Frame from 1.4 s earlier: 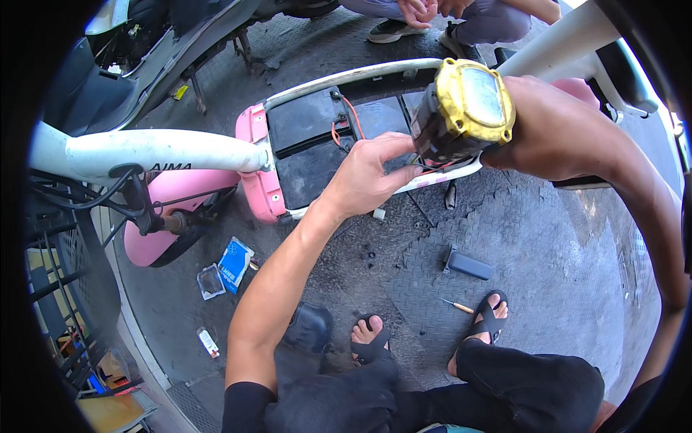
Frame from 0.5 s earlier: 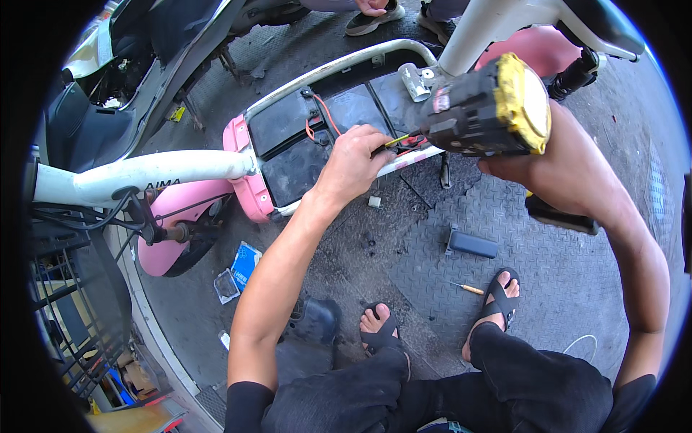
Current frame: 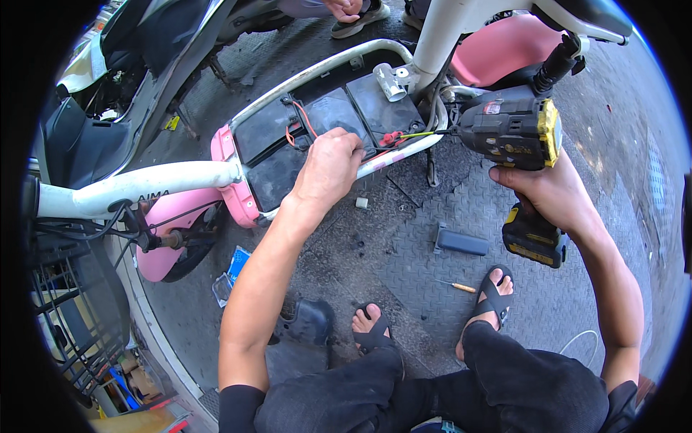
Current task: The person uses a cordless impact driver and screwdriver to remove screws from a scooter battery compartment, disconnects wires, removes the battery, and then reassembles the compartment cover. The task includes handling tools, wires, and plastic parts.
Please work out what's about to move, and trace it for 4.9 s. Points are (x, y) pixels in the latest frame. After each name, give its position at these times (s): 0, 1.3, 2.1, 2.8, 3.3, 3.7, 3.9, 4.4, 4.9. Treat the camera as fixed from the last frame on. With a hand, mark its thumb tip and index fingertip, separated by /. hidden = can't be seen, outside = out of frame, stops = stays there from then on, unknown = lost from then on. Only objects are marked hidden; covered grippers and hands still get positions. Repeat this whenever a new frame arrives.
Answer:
black and yellow cordless impact driver: (514, 132) (429, 80) (448, 84) (519, 139) (461, 83) (545, 181) (545, 182) (546, 167) (498, 77)
long yellow screwdriver bit: (419, 134) hidden (384, 124) (411, 141) (383, 119) (435, 139) (445, 142) (445, 135) (420, 114)
left hand: (360, 152)/(359, 148) (367, 160)/(355, 151) (381, 150)/(377, 146) (380, 164)/(380, 144) (379, 166)/(381, 146) (371, 163)/(368, 142) (401, 201)/(398, 187) (417, 177)/(407, 161) (409, 151)/(399, 125)
right hand: (494, 176)/(499, 154) (466, 123)/(449, 97) (464, 115)/(438, 97) (551, 189)/(528, 132) (465, 143)/(447, 95) (506, 210)/(514, 196) (511, 210)/(516, 203) (515, 195)/(520, 185) (514, 114)/(487, 61)

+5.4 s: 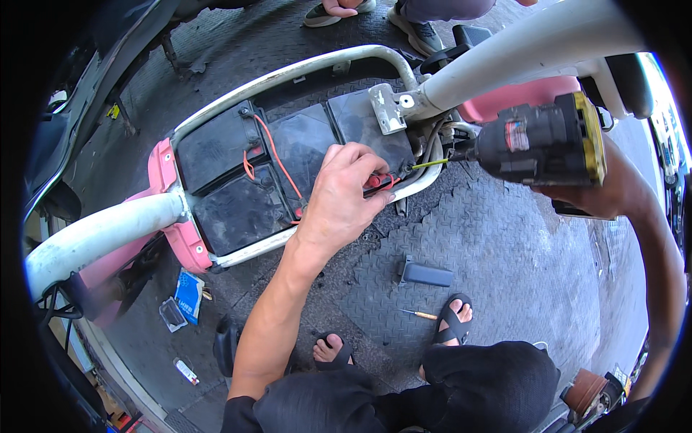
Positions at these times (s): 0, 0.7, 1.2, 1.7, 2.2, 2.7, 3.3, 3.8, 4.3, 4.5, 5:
black and yellow cordless impact driver: (541, 144) (548, 205) (517, 276) (489, 250) (453, 229) (432, 229) (330, 208) (424, 244) (510, 269) (504, 270) (453, 168)
long yellow screwdriver bit: (430, 163) (441, 176) (418, 260) (371, 244) (323, 211) (298, 226) (255, 247) (287, 235) (403, 226) (401, 230) (303, 152)
left hand: (386, 197)/(383, 170) (407, 174)/(407, 166) (377, 276)/(374, 269) (352, 308)/(347, 300) (293, 218)/(288, 196) (280, 210)/(276, 198) (276, 207)/(275, 197) (286, 215)/(286, 202) (346, 281)/(343, 276) (375, 295)/(371, 286) (374, 291)/(371, 284)
right hand: (531, 192)/(517, 142) (528, 244)/(530, 213) (491, 305)/(488, 291) (459, 286)/(458, 274) (417, 266)/(423, 263) (412, 276)/(405, 238) (374, 239)/(364, 225) (403, 283)/(397, 247) (476, 292)/(474, 283) (469, 294)/(470, 287) (412, 215)/(421, 215)

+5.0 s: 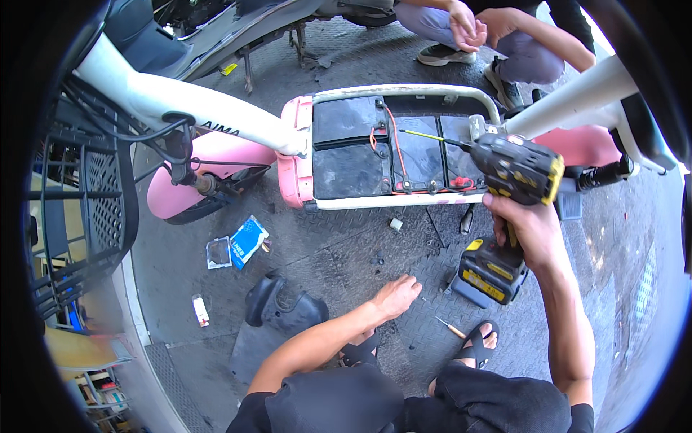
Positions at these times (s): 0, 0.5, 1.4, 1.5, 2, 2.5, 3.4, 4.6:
black and yellow cordless impact driver: (517, 171) (485, 131) (400, 42) (406, 43) (438, 62) (492, 116) (473, 92) (401, 26)
long yellow screwdriver bit: (425, 135) (400, 121) (378, 106) (378, 105) (389, 109) (422, 116) (394, 95) (379, 85)
left hand: (417, 297)/(417, 290) (386, 158)/(375, 140) (375, 131)/(382, 116) (373, 130)/(382, 116) (388, 126)/(382, 117) (378, 119)/(372, 116) (382, 146)/(377, 135) (374, 103)/(378, 96)
right hand: (486, 198)/(490, 203) (460, 163)/(466, 159) (436, 87)/(435, 61) (429, 79)/(437, 68) (454, 112)/(460, 96) (471, 162)/(481, 170) (449, 124)/(465, 131) (426, 60)/(444, 69)

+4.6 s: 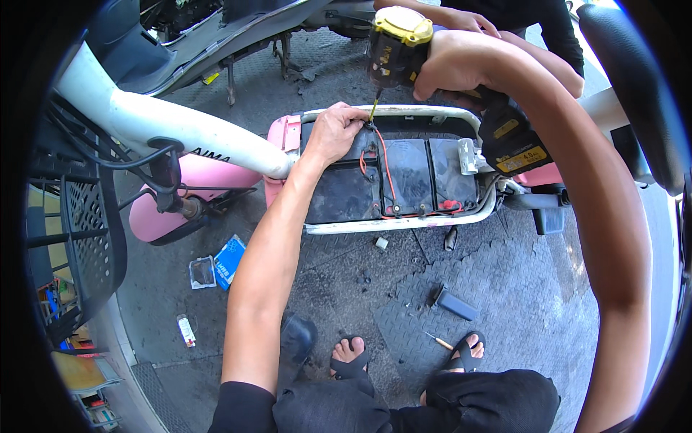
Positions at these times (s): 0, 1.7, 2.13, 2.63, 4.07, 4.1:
black and yellow cordless impact driver: (400, 49) (526, 322) (503, 256) (509, 263) (512, 248) (516, 252)
long yellow screwdriver bit: (373, 109) (473, 301) (417, 219) (426, 219) stops
left hand: (362, 123)/(366, 115) (385, 216)/(394, 197) (390, 218)/(389, 200) (397, 216)/(392, 200) (396, 215)/(398, 207) (395, 216)/(399, 208)
right hand: (423, 86)/(439, 95) (513, 333)/(514, 329) (480, 281)/(486, 263) (485, 285)/(489, 264) (496, 277)/(505, 261) (499, 281)/(508, 265)

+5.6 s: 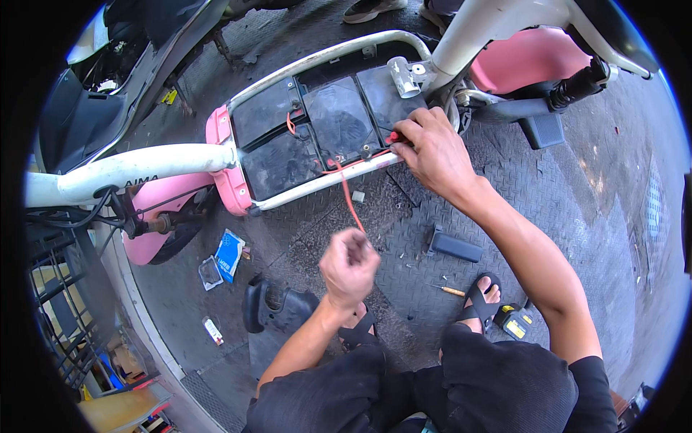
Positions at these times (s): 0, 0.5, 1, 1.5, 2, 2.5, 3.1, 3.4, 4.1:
long yellow screwdriver bit: hidden hidden hidden hidden (522, 238) (522, 238) (505, 207) (387, 161) (380, 159)
red battery jumper wire: (349, 199) (434, 306) stops
red battery lead wire with terminal cap: (368, 157) (368, 157) (365, 156) (370, 169) (400, 180) stops
left hand: (368, 244)/(361, 238) (409, 286)/(412, 272) (327, 169)/(324, 152) (313, 199)/(316, 182) (383, 232)/(382, 224) (297, 170)/(295, 168) (308, 104)/(310, 90) (347, 82)/(336, 84) (355, 73)/(342, 93)
right hand: (399, 145)/(401, 131) (421, 136)/(427, 126) (411, 127)/(418, 138) (472, 206)/(480, 212) (440, 301)/(444, 294) (464, 258)/(470, 252) (517, 227)/(515, 220) (415, 173)/(425, 170) (400, 170)/(408, 167)

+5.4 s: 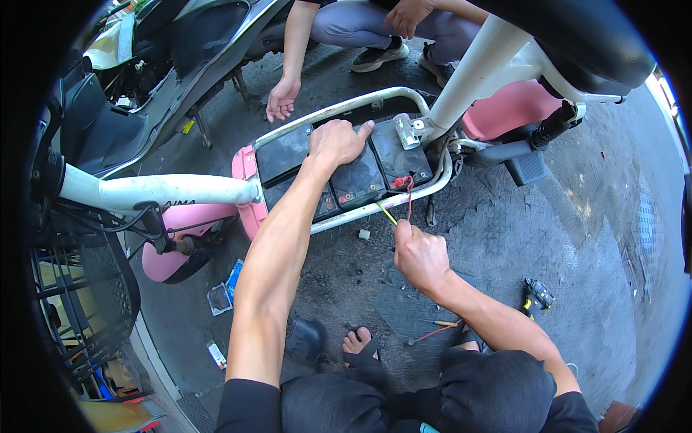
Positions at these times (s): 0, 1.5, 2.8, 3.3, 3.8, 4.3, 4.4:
long yellow screwdriver bit: (387, 213) (376, 211) (340, 207) (336, 204) (329, 187) (333, 183) (332, 182)
left hand: (373, 125)/(346, 141) (373, 135)/(348, 145) (370, 141)/(349, 144) stops
right hand: (401, 237)/(406, 240) (390, 224)/(397, 224) (344, 216)/(334, 225) (337, 214)/(320, 226) (339, 203)/(327, 216) (335, 194)/(328, 207) (334, 192)/(324, 205)

